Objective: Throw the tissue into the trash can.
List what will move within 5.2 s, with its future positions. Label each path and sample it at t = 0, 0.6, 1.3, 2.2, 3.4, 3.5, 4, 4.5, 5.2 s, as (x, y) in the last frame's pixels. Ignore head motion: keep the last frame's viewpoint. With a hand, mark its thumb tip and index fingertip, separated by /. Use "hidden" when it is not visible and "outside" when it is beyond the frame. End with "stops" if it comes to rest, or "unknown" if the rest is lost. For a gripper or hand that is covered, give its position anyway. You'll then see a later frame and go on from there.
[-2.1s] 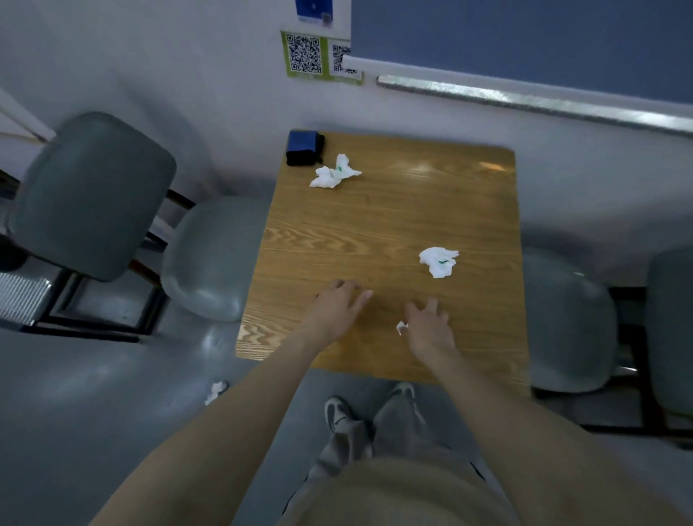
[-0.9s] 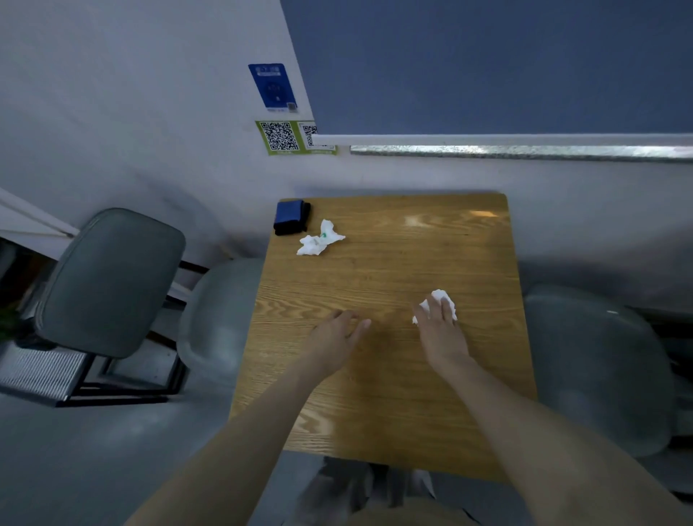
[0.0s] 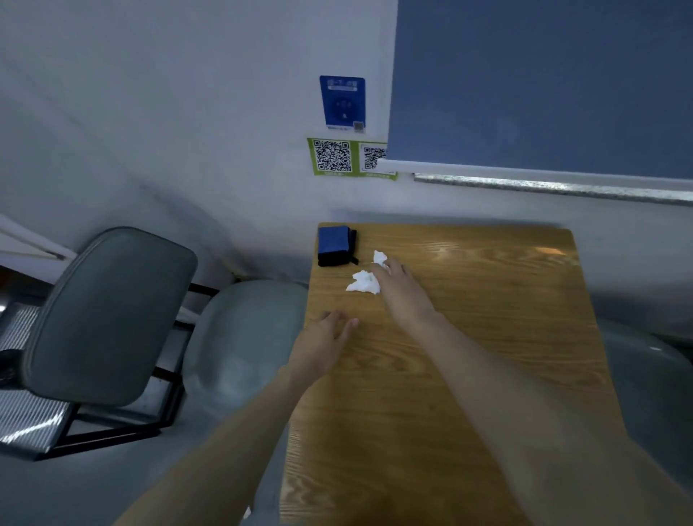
crumpled white tissue with green print: (369, 278) (365, 293) (328, 381) (232, 519) (286, 474) (290, 479) (275, 524) outside outside
small crumpled white tissue: (242, 507) (242, 507) (242, 507) hidden (250, 500) (255, 512) outside outside hidden
left hand: (354, 318)/(347, 316) (354, 301)/(361, 286) (274, 433)/(289, 418) outside (249, 512)/(248, 499) (251, 517)/(250, 510) outside outside outside
right hand: (395, 295)/(371, 266) (377, 303)/(361, 276) (344, 389)/(326, 367) (240, 525)/(221, 507) (275, 483)/(285, 472) (278, 487)/(289, 478) (250, 510)/(264, 513) outside outside

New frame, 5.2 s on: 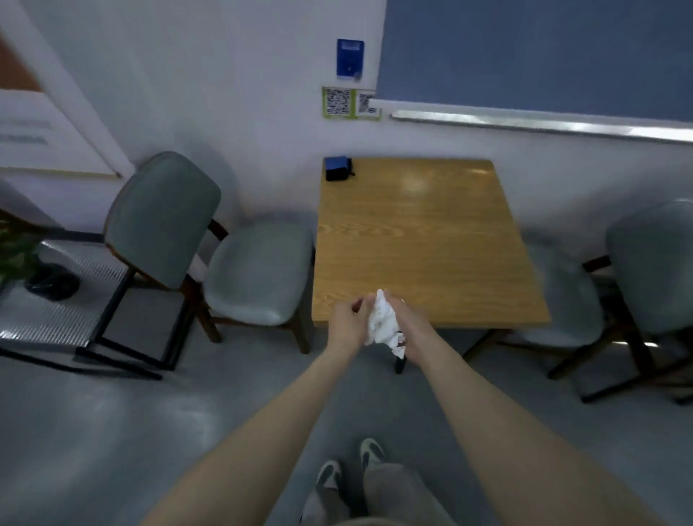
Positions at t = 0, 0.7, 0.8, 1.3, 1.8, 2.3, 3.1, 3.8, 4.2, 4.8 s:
crumpled white tissue with green print: (386, 324) (571, 421) (612, 447) outside outside outside outside hidden hidden hidden
left hand: (370, 297)/(373, 318) (572, 383)/(555, 405) (610, 407)/(600, 423) outside outside outside outside unknown
right hand: (380, 292)/(380, 312) (590, 386)/(565, 393) (637, 412)/(607, 419) outside outside outside outside unknown

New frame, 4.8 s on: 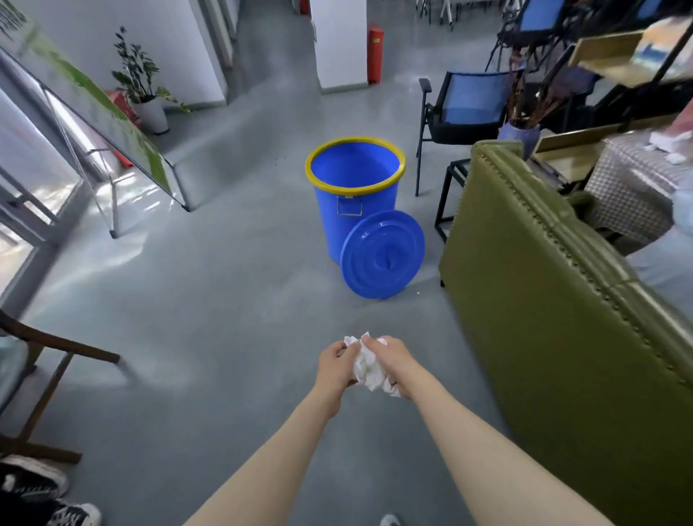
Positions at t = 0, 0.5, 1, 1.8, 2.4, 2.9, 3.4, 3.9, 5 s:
crumpled white tissue with green print: (374, 367) (343, 296) (307, 220) (302, 168) (324, 160) (326, 157) (337, 159) (342, 165) (351, 235)
small crumpled white tissue: (355, 356) (319, 286) (281, 211) (272, 158) (304, 142) (317, 139) (334, 141) (342, 157) (355, 226)
left hand: (361, 342)/(362, 356) (316, 282)/(324, 280) (275, 191)/(283, 206) (266, 146)/(268, 150) (304, 131)/(305, 136) (323, 134)/(322, 135) (340, 135)/(341, 139) (350, 153)/(349, 159) (353, 223)/(356, 228)
right hand: (364, 335)/(367, 352) (335, 268)/(337, 283) (297, 194)/(302, 212) (295, 150)/(296, 158) (323, 143)/(324, 152) (333, 145)/(330, 155) (346, 147)/(345, 156) (357, 159)/(349, 164) (363, 237)/(359, 238)

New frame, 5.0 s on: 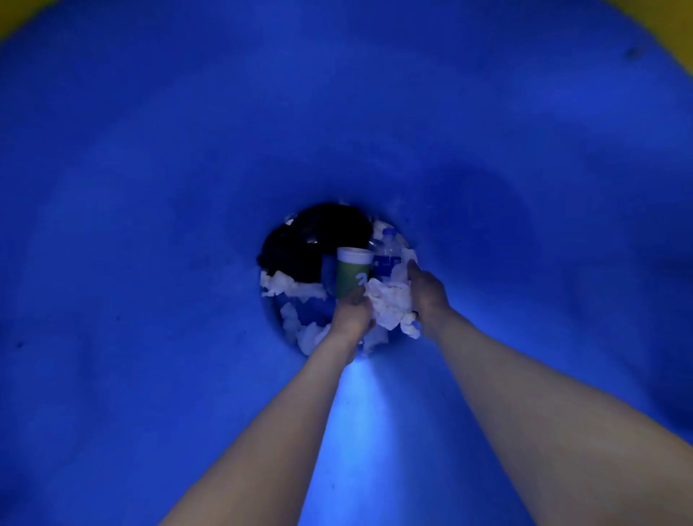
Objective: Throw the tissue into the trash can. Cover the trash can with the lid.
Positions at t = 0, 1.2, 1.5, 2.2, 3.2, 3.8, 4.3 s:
crumpled white tissue with green print: (392, 303) (397, 287) (397, 287) (397, 287) (397, 287) (397, 287) hidden
left hand: (367, 305)/(377, 291) (328, 251)/(353, 258) unknown
right hand: (408, 260)/(399, 276) (446, 236)/(424, 263) unknown

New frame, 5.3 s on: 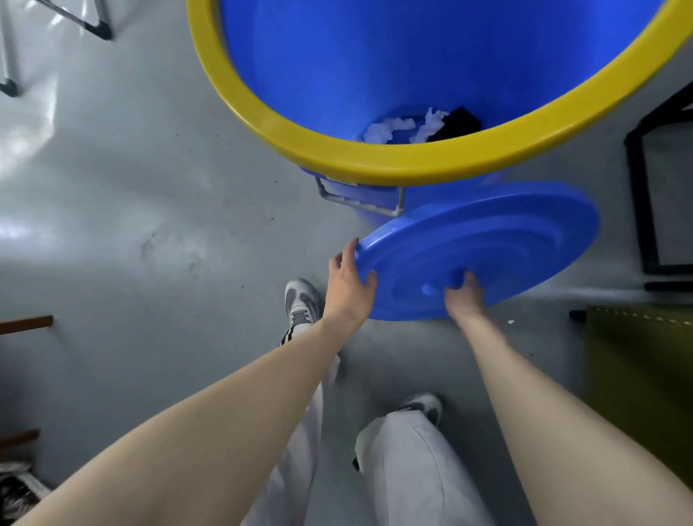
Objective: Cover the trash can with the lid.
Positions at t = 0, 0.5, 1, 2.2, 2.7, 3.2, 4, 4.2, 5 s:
round blue trash can lid: (468, 258) (471, 266) (478, 306) outside outside outside outside outside outside
left hand: (369, 272)/(357, 241) (370, 283)/(360, 256) (363, 306)/(355, 266) outside outside outside outside outside outside
right hand: (449, 289)/(457, 272) (453, 282)/(463, 282) (467, 330)/(459, 314) outside outside outside outside outside outside

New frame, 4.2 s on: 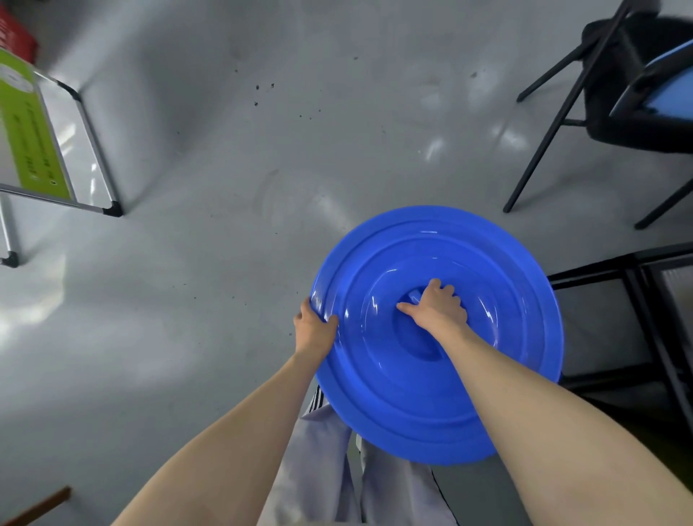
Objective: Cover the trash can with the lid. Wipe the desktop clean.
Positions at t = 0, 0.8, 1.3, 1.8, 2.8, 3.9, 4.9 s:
round blue trash can lid: (433, 331) (434, 333) (416, 333) (416, 333) hidden hidden hidden
left hand: (334, 315)/(309, 298) (348, 331)/(311, 308) (404, 297)/(394, 267) (599, 490)/(653, 422) unknown
right hand: (400, 304)/(435, 290) (422, 336)/(462, 290) (480, 326)/(531, 311) outside unknown

